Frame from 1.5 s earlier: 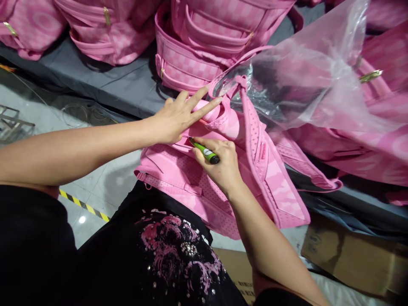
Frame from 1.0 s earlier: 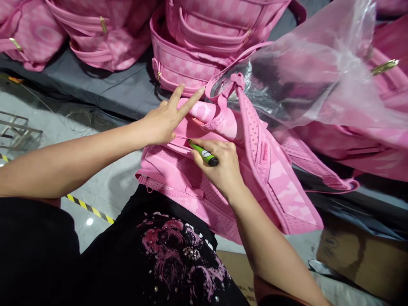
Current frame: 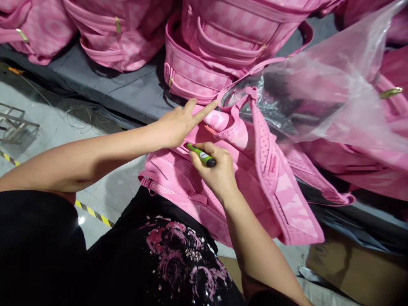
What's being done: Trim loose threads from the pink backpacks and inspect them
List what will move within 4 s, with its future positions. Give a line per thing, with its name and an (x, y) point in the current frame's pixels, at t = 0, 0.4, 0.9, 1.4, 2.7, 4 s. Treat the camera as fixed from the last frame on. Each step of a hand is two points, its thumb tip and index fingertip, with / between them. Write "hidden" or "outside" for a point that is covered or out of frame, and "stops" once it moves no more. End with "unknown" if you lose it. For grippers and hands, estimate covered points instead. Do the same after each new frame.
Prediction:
green pen-shaped thread trimmer: (202, 156) (204, 156) (380, 193) (317, 87) (298, 178) (174, 147)
pink backpack: (228, 178) (225, 180) (220, 186) (224, 192) (230, 221) (210, 198)
clear plastic bag of tags: (312, 92) (312, 92) (312, 92) (290, 91) (284, 106) (284, 106)
left hand: (185, 137)/(219, 100) (183, 135)/(217, 101) (182, 133)/(214, 103) (181, 132)/(215, 105) (239, 153)/(235, 154) (170, 157)/(170, 130)
right hand: (196, 154)/(195, 150) (194, 151)/(193, 148) (339, 154)/(323, 137) (320, 91)/(306, 88) (259, 165)/(251, 160) (168, 153)/(179, 153)

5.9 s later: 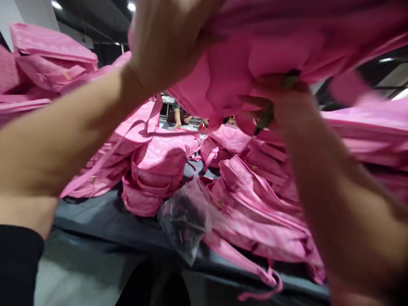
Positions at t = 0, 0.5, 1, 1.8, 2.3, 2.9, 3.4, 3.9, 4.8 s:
green pen-shaped thread trimmer: (275, 104) (207, 145) (221, 192) hidden hidden outside outside outside (217, 268)
pink backpack: (261, 51) (188, 138) stops
pink backpack: (159, 162) (165, 160) (162, 161) (121, 162) (136, 201) (157, 255) (160, 267) (150, 263) (150, 251)
right hand: (252, 91)/(249, 85) (199, 152)/(198, 150) (205, 194)/(202, 189) (169, 212)/(172, 208) unknown

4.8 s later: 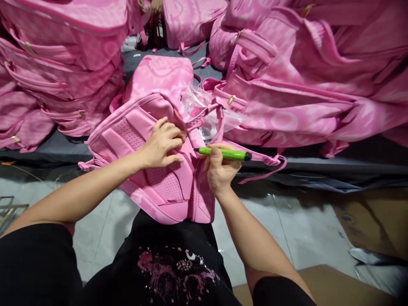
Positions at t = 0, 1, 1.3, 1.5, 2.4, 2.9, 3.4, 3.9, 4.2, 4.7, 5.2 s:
green pen-shaped thread trimmer: (223, 153) (208, 154) (210, 153) (211, 155) (181, 166) (165, 169) (167, 162) (172, 164) (170, 161) (168, 162) (163, 161)
pink backpack: (156, 160) (151, 158) (157, 165) (158, 168) (170, 189) (166, 185) (164, 178) (166, 177) (166, 175) (164, 174) (160, 174)
left hand: (188, 162)/(179, 152) (187, 158)/(181, 152) (186, 157)/(181, 151) (177, 152)/(172, 144) (160, 151)/(163, 141) (157, 149)/(158, 115) (156, 149)/(163, 120) (156, 148)/(165, 121) (157, 146)/(164, 120) (154, 140)/(161, 117) (151, 138)/(160, 117)
right hand: (211, 151)/(209, 149) (195, 150)/(196, 150) (194, 149)/(195, 149) (196, 151)/(197, 151) (175, 168)/(164, 157) (156, 174)/(153, 166) (158, 166)/(155, 160) (166, 166)/(160, 159) (164, 164)/(160, 161) (160, 164)/(156, 159) (157, 163)/(154, 158)

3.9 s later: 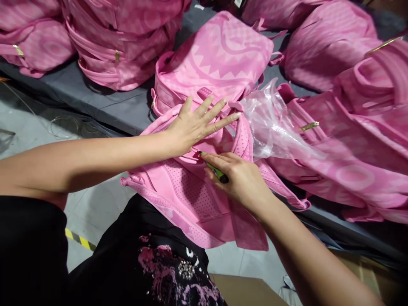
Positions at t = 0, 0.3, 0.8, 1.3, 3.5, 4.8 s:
green pen-shaped thread trimmer: (215, 170) (214, 165) (212, 165) (206, 162) hidden (190, 107)
pink backpack: (201, 180) (203, 178) (199, 175) (194, 174) (217, 192) (198, 178)
left hand: (202, 141)/(235, 114) (205, 140)/(237, 112) (206, 131)/(231, 106) (205, 127)/(231, 106) (246, 165)/(295, 146) (165, 134)/(183, 98)
right hand: (208, 169)/(201, 156) (206, 166)/(198, 158) (201, 163)/(194, 154) (199, 161)/(193, 152) (203, 164)/(200, 161) (178, 126)/(175, 107)

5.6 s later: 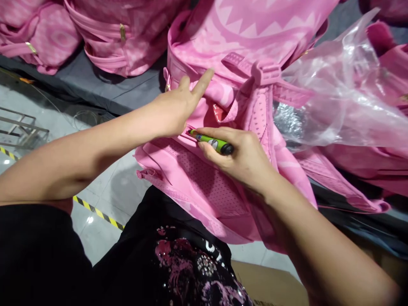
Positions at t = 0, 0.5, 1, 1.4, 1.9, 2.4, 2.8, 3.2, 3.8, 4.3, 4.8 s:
green pen-shaped thread trimmer: (212, 142) (206, 146) (206, 144) (202, 141) outside outside (376, 91) (345, 97) outside hidden (280, 106)
pink backpack: (226, 166) (225, 167) (223, 166) (223, 170) (218, 181) (226, 181) (226, 189) (221, 185) (223, 184) (267, 236) (220, 196)
clear plastic bag of tags: (331, 95) (331, 95) (331, 95) (331, 95) (331, 95) (320, 93) (311, 91) (316, 96) (343, 93) stops
small black tag: hidden hidden hidden hidden hidden hidden hidden hidden outside (315, 139) (225, 110)
left hand: (182, 120)/(210, 71) (180, 122)/(210, 71) (180, 120)/(210, 72) (182, 123)/(209, 70) (181, 120)/(203, 73) (180, 119)/(203, 74) (178, 120)/(202, 74) (179, 120)/(201, 74) (189, 119)/(203, 66) (318, 125)/(276, 133) (180, 145)/(178, 130)
right hand: (200, 144)/(191, 134) (196, 144)/(188, 133) (193, 141)/(189, 130) (188, 140)/(186, 130) outside unknown

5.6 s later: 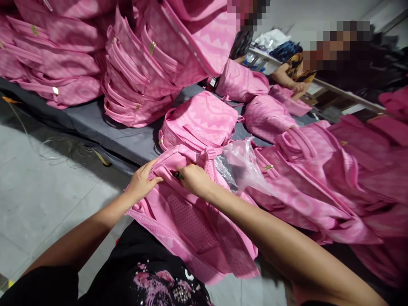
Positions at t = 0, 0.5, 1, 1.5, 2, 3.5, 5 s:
green pen-shaped thread trimmer: (179, 175) (169, 168) (208, 192) (255, 286) (329, 146) hidden (196, 167)
pink backpack: (191, 217) (193, 219) (190, 219) (212, 208) outside (237, 103) (237, 103)
pink backpack: (201, 123) (201, 123) (201, 123) (201, 123) (201, 123) (194, 127) (162, 173)
clear plastic bag of tags: (242, 168) (242, 168) (242, 168) (242, 168) (242, 168) (229, 167) (239, 159)
left hand: (162, 176)/(159, 160) (158, 176)/(158, 161) (163, 177)/(159, 164) (120, 250)/(161, 188) unknown
right hand: (179, 175)/(177, 175) (162, 170)/(168, 170) (216, 197)/(210, 195) outside/(212, 284) (350, 102)/(312, 92) (208, 176)/(210, 164) (197, 167)/(193, 157)

